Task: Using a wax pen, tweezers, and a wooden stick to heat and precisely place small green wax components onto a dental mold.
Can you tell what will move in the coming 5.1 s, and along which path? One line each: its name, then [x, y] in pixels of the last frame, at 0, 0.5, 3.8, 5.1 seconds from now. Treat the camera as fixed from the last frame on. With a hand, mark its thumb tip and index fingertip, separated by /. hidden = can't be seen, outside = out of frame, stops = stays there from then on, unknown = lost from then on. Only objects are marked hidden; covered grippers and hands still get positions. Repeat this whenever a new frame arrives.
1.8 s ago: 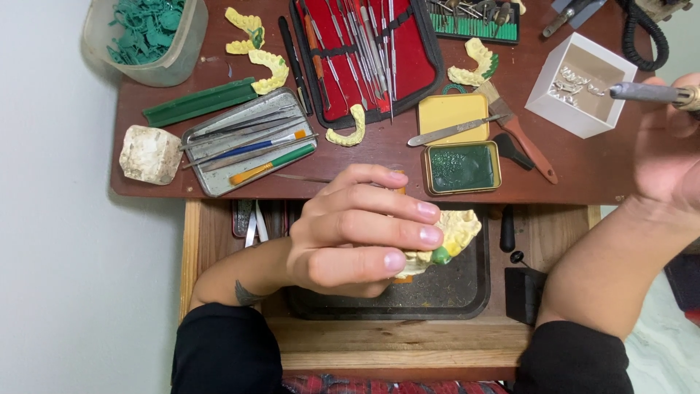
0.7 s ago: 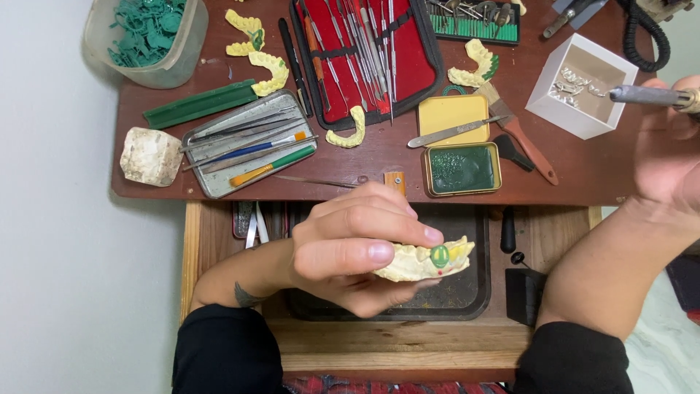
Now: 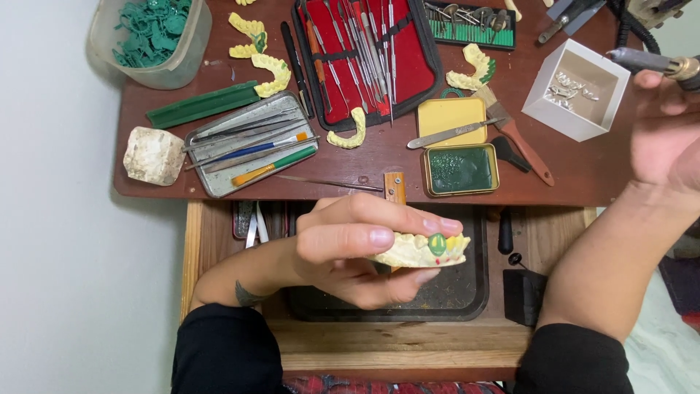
yellow dental mold with red marks: [421, 251] [404, 232] [460, 217] [453, 216]
small green wax tooth cap: [436, 244] [422, 230] [456, 242] [449, 242]
left hand: [435, 269]/[382, 243] [411, 253]/[380, 200] [452, 213]/[489, 179] [449, 214]/[485, 182]
right hand: outside outside outside [515, 202]/[516, 204]

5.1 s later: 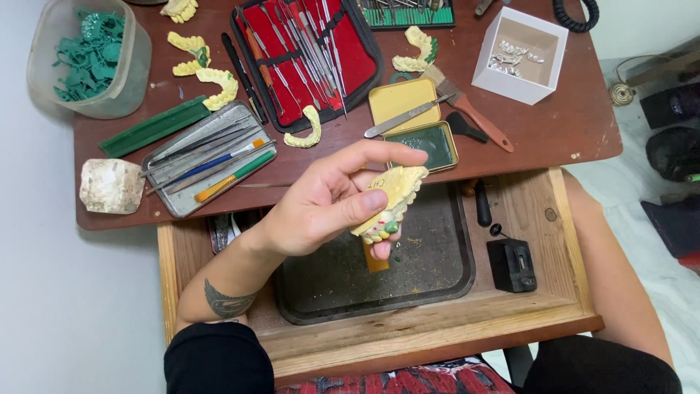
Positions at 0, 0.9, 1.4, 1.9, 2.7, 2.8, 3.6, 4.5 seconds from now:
yellow dental mold with red marks: [392, 200] [387, 188] [374, 184] [366, 186] [359, 188] [364, 193] stops
flat-handled steel scalpel: [407, 116] [407, 116] [393, 125] [375, 112] [430, 244] [431, 240] [427, 272] [427, 270]
small green wax tooth cap: [392, 227] [392, 214] [378, 207] [371, 209] [374, 216] [377, 217] stops
left hand: [383, 198]/[420, 161] [374, 198]/[398, 142] [352, 191]/[384, 136] [336, 196]/[378, 136] [344, 221]/[358, 131] [342, 216]/[367, 130] [352, 213]/[374, 135] [358, 215]/[378, 139]
right hand: [489, 176]/[492, 178] [478, 100]/[471, 87] [445, 110]/[427, 110] [432, 109]/[441, 111] [453, 254]/[462, 240] [436, 256]/[458, 239] [441, 280]/[425, 256] [440, 275]/[423, 253]

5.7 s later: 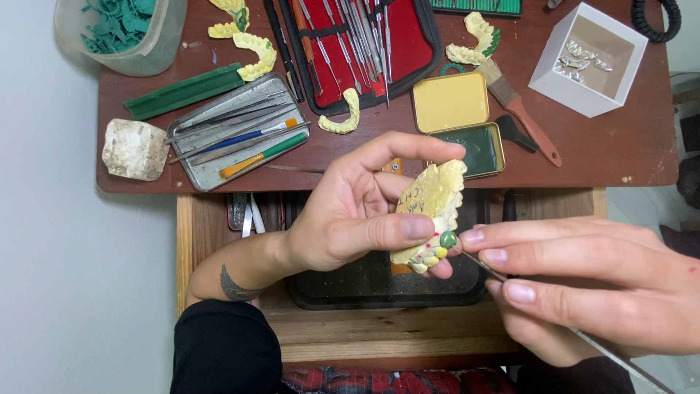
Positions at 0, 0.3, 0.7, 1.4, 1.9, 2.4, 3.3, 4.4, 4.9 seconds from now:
yellow dental mold with red marks: [431, 210] [430, 209] [429, 209] [431, 209] [429, 206] [428, 207] [422, 203] [426, 238] [465, 254]
flat-handled steel scalpel: [569, 326] [567, 322] [570, 320] [582, 312] [576, 317] [576, 318] [570, 321] [566, 261] [611, 303]
small green wax tooth cap: [447, 240] [446, 238] [447, 238] [449, 240] [448, 240] [449, 245] [448, 240] [434, 251] [459, 271]
left hand: [427, 230]/[457, 155] [428, 230]/[456, 155] [427, 232]/[455, 153] [426, 236]/[450, 149] [425, 241]/[444, 147] [425, 251]/[440, 152] [425, 255]/[416, 158] [423, 218]/[447, 194] [418, 314]/[415, 232]
right hand: [499, 294]/[507, 291] [495, 284]/[502, 285] [488, 274]/[506, 279] [501, 278]/[523, 275] [499, 276]/[517, 274] [499, 275]/[517, 277] [490, 282]/[508, 277] [465, 239]/[532, 255] [493, 294]/[577, 296]

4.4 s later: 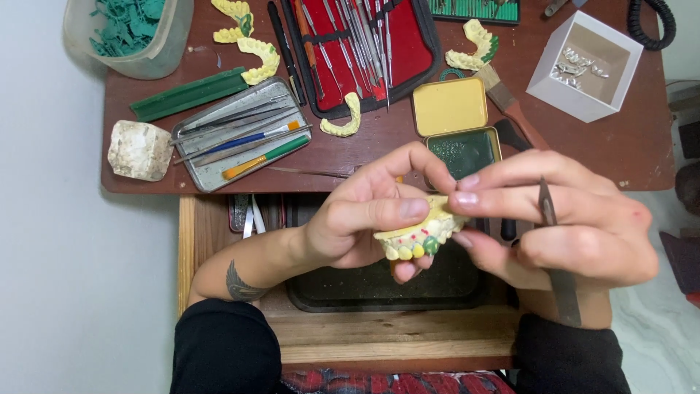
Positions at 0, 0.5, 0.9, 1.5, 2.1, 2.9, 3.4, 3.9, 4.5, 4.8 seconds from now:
yellow dental mold with red marks: [422, 229] [458, 243] [472, 233] [363, 154] [370, 140] stops
flat-handled steel scalpel: [558, 254] [601, 295] [585, 284] [431, 172] [494, 176] [543, 331] [551, 329] [546, 341] [564, 321] [562, 322]
small green wax tooth cap: [431, 245] [455, 264] [448, 251] [436, 233] [440, 230] [428, 236] [442, 252] stops
left hand: [421, 213]/[444, 191] [415, 303]/[412, 223] [451, 246]/[447, 228] [433, 241]/[443, 215] [434, 244]/[448, 207] [436, 255]/[421, 227] [442, 250]/[438, 236] [432, 245]/[432, 241] [445, 258]/[433, 238] [442, 256]/[440, 241]
right hand: [461, 233]/[525, 248] [489, 288]/[569, 288] [474, 261]/[540, 271] [404, 160]/[423, 156] [430, 121]/[455, 146] [473, 287]/[497, 289] [464, 282]/[498, 281] [468, 292]/[498, 293] [467, 284]/[502, 281] [468, 286]/[498, 284]

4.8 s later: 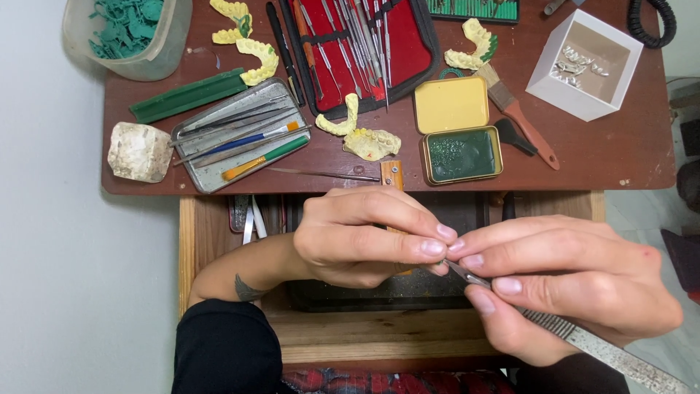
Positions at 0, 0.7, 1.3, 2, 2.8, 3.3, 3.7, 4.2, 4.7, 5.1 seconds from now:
flat-handled steel scalpel: [563, 328] [561, 332] [560, 331] [562, 327] [567, 327] [568, 328] [560, 339] [556, 337] [554, 337] [549, 334]
small green wax tooth cap: [443, 260] [440, 262] [440, 261] [442, 261] [443, 260] [443, 258] [434, 253] [431, 249] [433, 252] [431, 257]
left hand: [443, 261]/[440, 247] [445, 268]/[438, 249] [442, 263]/[439, 246] [444, 265]/[439, 251] [448, 267]/[438, 251] [447, 265]/[438, 249] [434, 271]/[429, 242] [429, 272]/[429, 235] [432, 273]/[424, 245] [428, 277]/[416, 254]

